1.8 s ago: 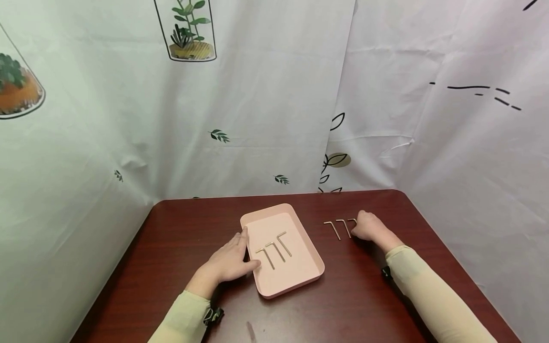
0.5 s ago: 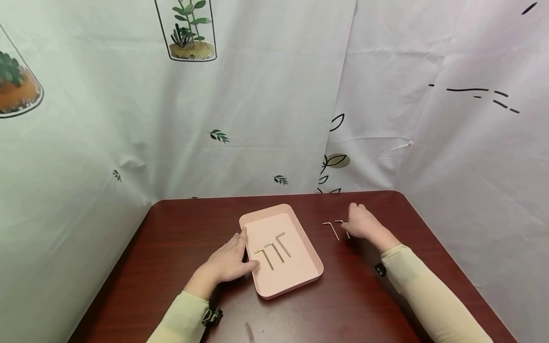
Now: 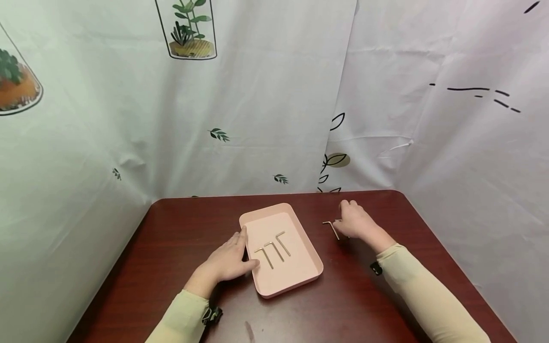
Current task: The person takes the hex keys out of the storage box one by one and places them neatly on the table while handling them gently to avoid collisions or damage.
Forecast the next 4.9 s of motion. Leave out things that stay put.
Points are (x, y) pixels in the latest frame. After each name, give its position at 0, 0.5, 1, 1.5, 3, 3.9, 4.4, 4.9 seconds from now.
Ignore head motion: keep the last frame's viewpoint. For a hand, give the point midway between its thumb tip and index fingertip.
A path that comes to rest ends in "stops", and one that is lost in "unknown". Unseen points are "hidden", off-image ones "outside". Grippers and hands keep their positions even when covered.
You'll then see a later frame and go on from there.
right hand: (338, 221) (328, 219) (316, 222) (305, 225) (282, 234) (277, 238) (276, 243) (278, 248)

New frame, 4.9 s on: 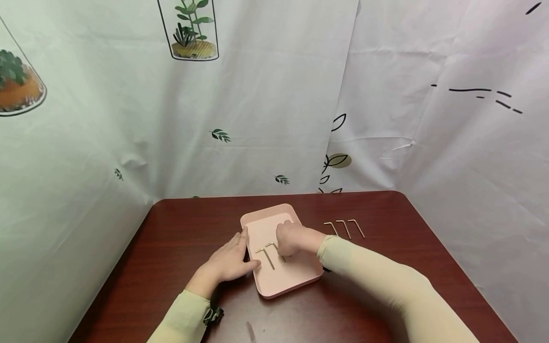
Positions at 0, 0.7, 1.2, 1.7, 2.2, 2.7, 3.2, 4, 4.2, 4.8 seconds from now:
L-shaped metal hex key: hidden hidden hidden hidden hidden hidden hidden (286, 227) (288, 226) (298, 223)
right hand: (280, 249) (281, 255) (279, 252) (276, 251) (275, 250) (276, 248) (279, 243) (288, 236) (292, 235) (302, 231)

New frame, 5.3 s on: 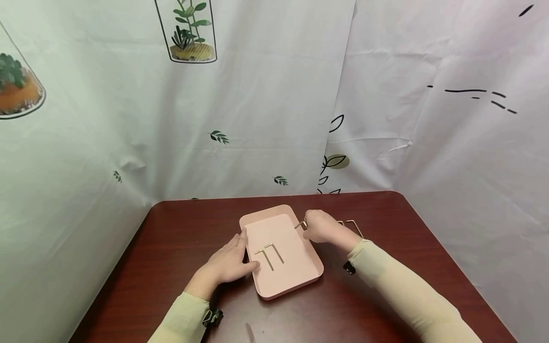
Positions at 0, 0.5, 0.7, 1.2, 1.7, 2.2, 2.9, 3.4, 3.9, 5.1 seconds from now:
L-shaped metal hex key: (303, 224) (309, 224) (313, 223) (322, 224) (330, 222) (339, 221) (350, 221) (359, 219) (364, 219) (368, 220)
right hand: (308, 235) (313, 234) (316, 234) (324, 235) (335, 235) (342, 233) (352, 233) (363, 231) (368, 231) (372, 230)

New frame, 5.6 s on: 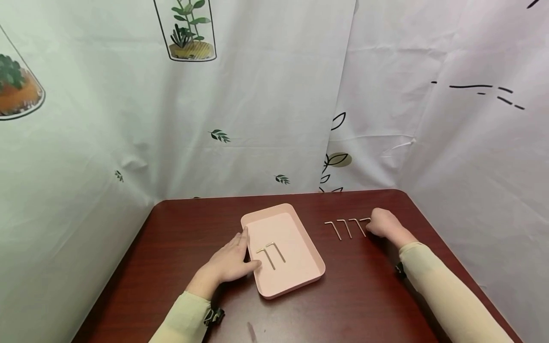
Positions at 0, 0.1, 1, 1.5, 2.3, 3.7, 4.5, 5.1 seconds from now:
right hand: (374, 228) (373, 228) (372, 230) (372, 229) (371, 232) (357, 219) (331, 215) (317, 219)

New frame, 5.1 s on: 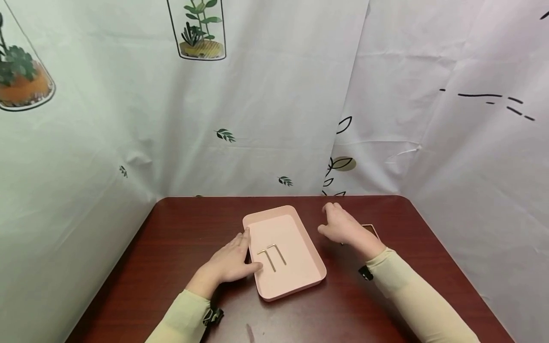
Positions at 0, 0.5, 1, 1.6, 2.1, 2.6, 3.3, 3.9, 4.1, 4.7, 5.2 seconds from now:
L-shaped metal hex key: (279, 252) (279, 252) (279, 252) (279, 252) (279, 252) (279, 252) (279, 252) (268, 248) stops
right hand: (320, 221) (308, 226) (298, 233) (285, 239) (276, 242) (275, 248) (272, 250) stops

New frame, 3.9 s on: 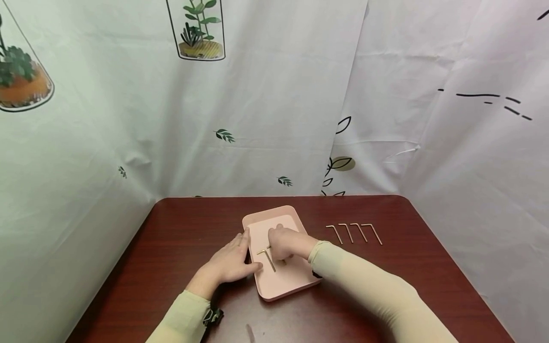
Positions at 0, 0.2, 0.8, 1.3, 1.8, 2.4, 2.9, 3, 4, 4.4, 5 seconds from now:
L-shaped metal hex key: (269, 248) (268, 248) (268, 247) (268, 247) (270, 247) (270, 246) (272, 243) (272, 242) (280, 234) (285, 232) (294, 230)
right hand: (273, 251) (274, 253) (273, 253) (273, 254) (272, 249) (273, 248) (274, 246) (274, 245) (281, 237) (287, 238) (295, 235)

